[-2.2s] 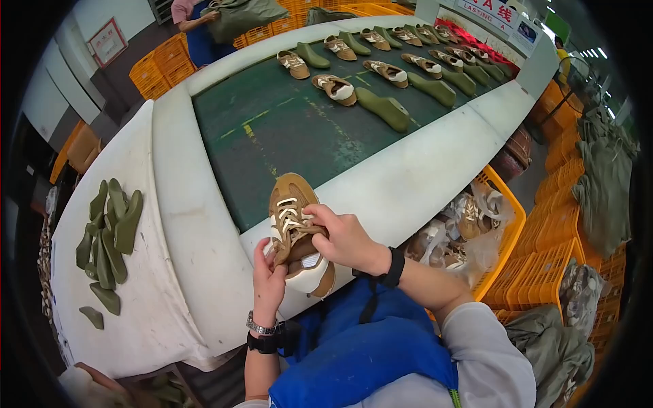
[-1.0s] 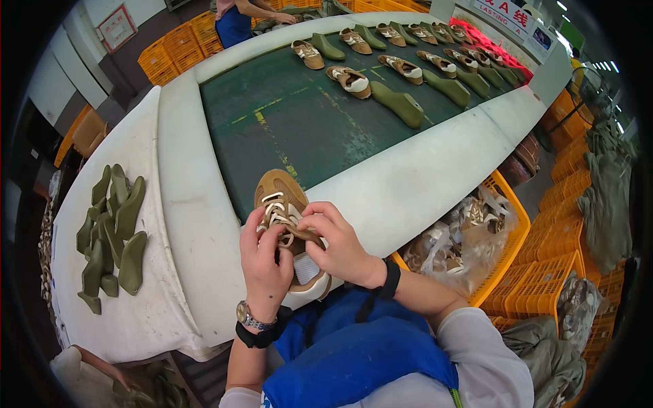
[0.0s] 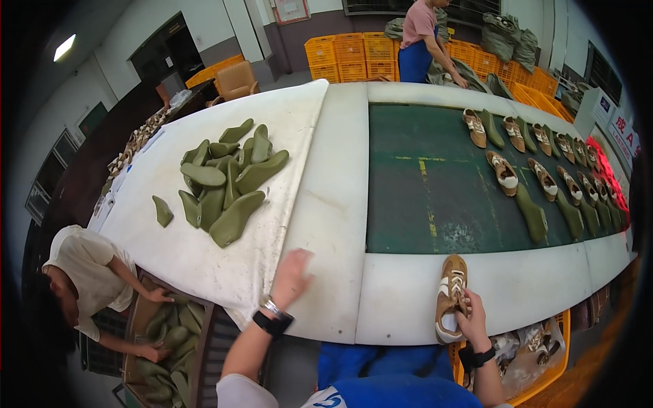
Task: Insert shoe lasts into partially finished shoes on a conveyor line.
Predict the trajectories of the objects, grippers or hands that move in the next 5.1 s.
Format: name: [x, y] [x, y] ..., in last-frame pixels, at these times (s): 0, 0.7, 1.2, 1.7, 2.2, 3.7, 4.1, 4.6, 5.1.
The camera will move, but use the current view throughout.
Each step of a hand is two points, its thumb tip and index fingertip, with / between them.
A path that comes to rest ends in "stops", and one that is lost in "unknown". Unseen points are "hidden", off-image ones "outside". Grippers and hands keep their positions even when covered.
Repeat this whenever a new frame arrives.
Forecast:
brown sneaker with white laces: [451, 296] [448, 293] [446, 294] [446, 293] [440, 290] [384, 271] [369, 241] [420, 164] [417, 161]
green shoe last: [236, 217] [267, 220] [292, 140] stops
green shoe last: [210, 207] [210, 207] [210, 207] [199, 223] [219, 241] [438, 209] [438, 209] [438, 209] [424, 209]
left hand: [311, 275]/[310, 254] [266, 258]/[248, 225] [351, 237]/[356, 218] [228, 225]/[213, 211] [216, 255]/[211, 259] [392, 305]/[395, 288] [360, 286]/[361, 269] [337, 321]/[330, 300] [336, 315]/[328, 299]
right hand: [460, 314]/[465, 292] [460, 311]/[460, 292] [457, 310]/[457, 291] [456, 309]/[457, 290] [450, 307]/[452, 288] [407, 295]/[411, 271] [380, 289]/[380, 274] [424, 192]/[424, 176] [430, 222]/[439, 204]

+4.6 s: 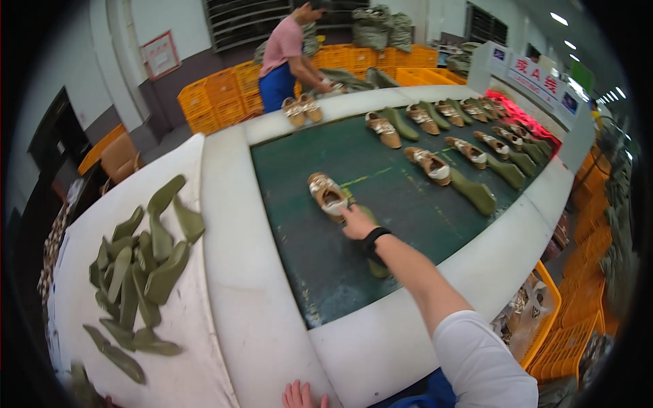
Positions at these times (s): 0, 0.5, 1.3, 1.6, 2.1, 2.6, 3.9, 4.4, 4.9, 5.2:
green shoe last: [373, 250] [355, 251] [372, 244] stops
green shoe last: [156, 344] [156, 344] [139, 352] [171, 366] [323, 375] [303, 266] [314, 269] stops
brown sneaker with white laces: hidden hidden hidden hidden hidden hidden hidden [533, 319] [422, 367] [423, 365]
left hand: [325, 397]/[306, 384] [320, 393]/[303, 383] [161, 357]/[153, 359] [185, 380]/[170, 377] [275, 370]/[263, 356] [303, 391]/[294, 382] [352, 389]/[347, 377] [405, 378]/[407, 366] [383, 367]/[357, 333] [369, 367]/[351, 334]
right hand: [346, 227]/[339, 210] [365, 256]/[367, 234] [401, 314]/[393, 301] [407, 313]/[399, 300] [361, 377]/[347, 357] [306, 287]/[313, 279] [473, 348]/[477, 344] [527, 308]/[521, 309] [413, 363]/[412, 342] [420, 344]/[422, 331]

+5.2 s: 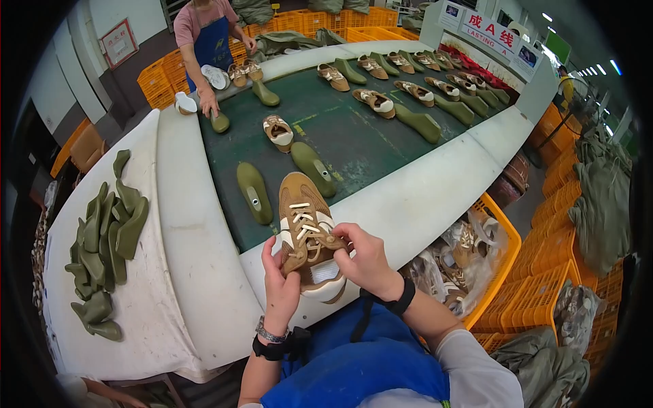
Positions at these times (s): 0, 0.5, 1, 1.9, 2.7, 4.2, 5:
green shoe last: [254, 192] [254, 192] [254, 192] [244, 184] [262, 179] stops
brown sneaker with white laces: [309, 235] [267, 248] [231, 173] [227, 161] stops
green shoe last: hidden hidden hidden [110, 294] [110, 294] [192, 302] [238, 258]
brown sneaker with white laces: hidden hidden hidden hidden [154, 80] [154, 80] [177, 214]
left hand: [296, 273]/[275, 237] [263, 280]/[249, 262] [252, 332]/[234, 319] [245, 332]/[231, 320] [248, 324]/[235, 316] [176, 302]/[178, 299] [174, 247]/[167, 241]
right hand: [340, 245]/[337, 228] [293, 301]/[283, 284] [228, 184]/[225, 176] [251, 200]/[251, 180] [380, 283]/[369, 265] [360, 281]/[354, 266] [354, 286]/[349, 271]

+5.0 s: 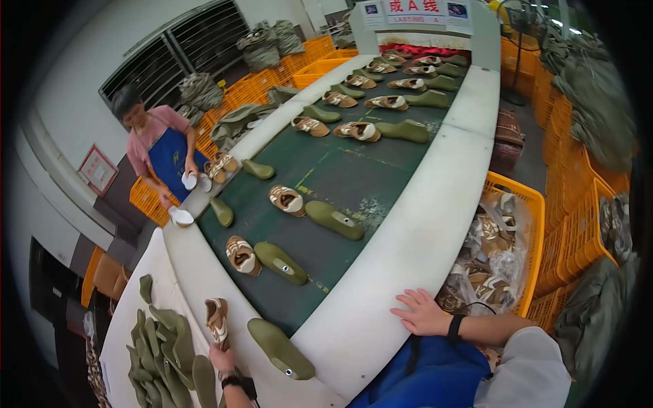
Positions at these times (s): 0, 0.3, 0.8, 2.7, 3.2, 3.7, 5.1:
green shoe last: [280, 349] [280, 349] [280, 349] [280, 349] [280, 349] [280, 349] [281, 287]
brown sneaker with white laces: [217, 322] [238, 346] [372, 380] [378, 294] [386, 311] [376, 317] [439, 284]
left hand: [227, 348]/[219, 345] [235, 373]/[225, 360] [311, 376]/[308, 370] [326, 372]/[290, 364] [336, 395]/[315, 388] [330, 383]/[302, 378] [289, 300]/[274, 283]
right hand: [406, 321]/[395, 311] [372, 324]/[361, 311] [367, 375]/[351, 370] [371, 358]/[372, 337] [417, 339]/[417, 324] [411, 341]/[412, 324] [399, 345]/[399, 331]

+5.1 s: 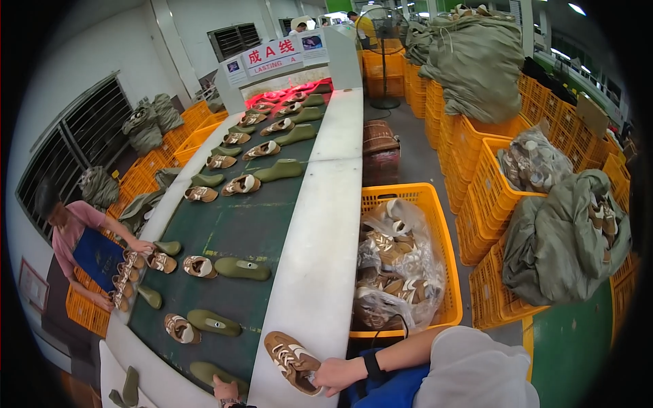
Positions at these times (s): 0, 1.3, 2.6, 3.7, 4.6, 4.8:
brown sneaker with white laces: [294, 362] [298, 359] [292, 368] [183, 367] [178, 390] [178, 390]
right hand: [331, 394]/[324, 383] [339, 383]/[337, 370] [338, 386]/[324, 379] [195, 372]/[193, 365] [229, 374]/[216, 362] [221, 377]/[208, 366]

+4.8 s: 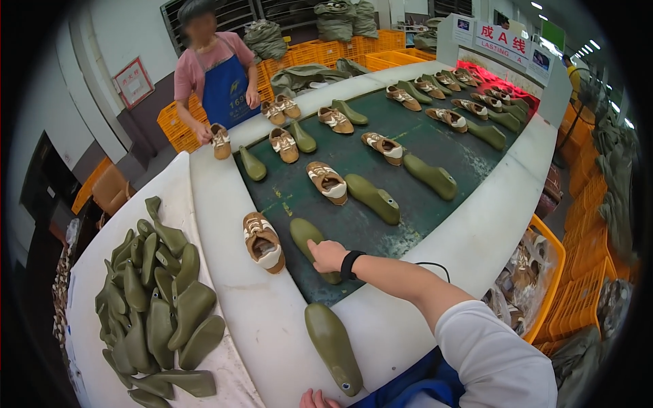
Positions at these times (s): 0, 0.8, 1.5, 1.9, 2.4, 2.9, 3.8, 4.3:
green shoe last: [311, 246] [331, 241] stops
brown sneaker with white laces: [263, 242] [263, 242] [263, 242] [263, 242] [263, 242] [263, 242] [274, 221] [285, 216]
left hand: [328, 401]/[318, 391] [318, 389]/[309, 380] unknown
right hand: [321, 261]/[314, 242] [477, 297]/[475, 283] unknown

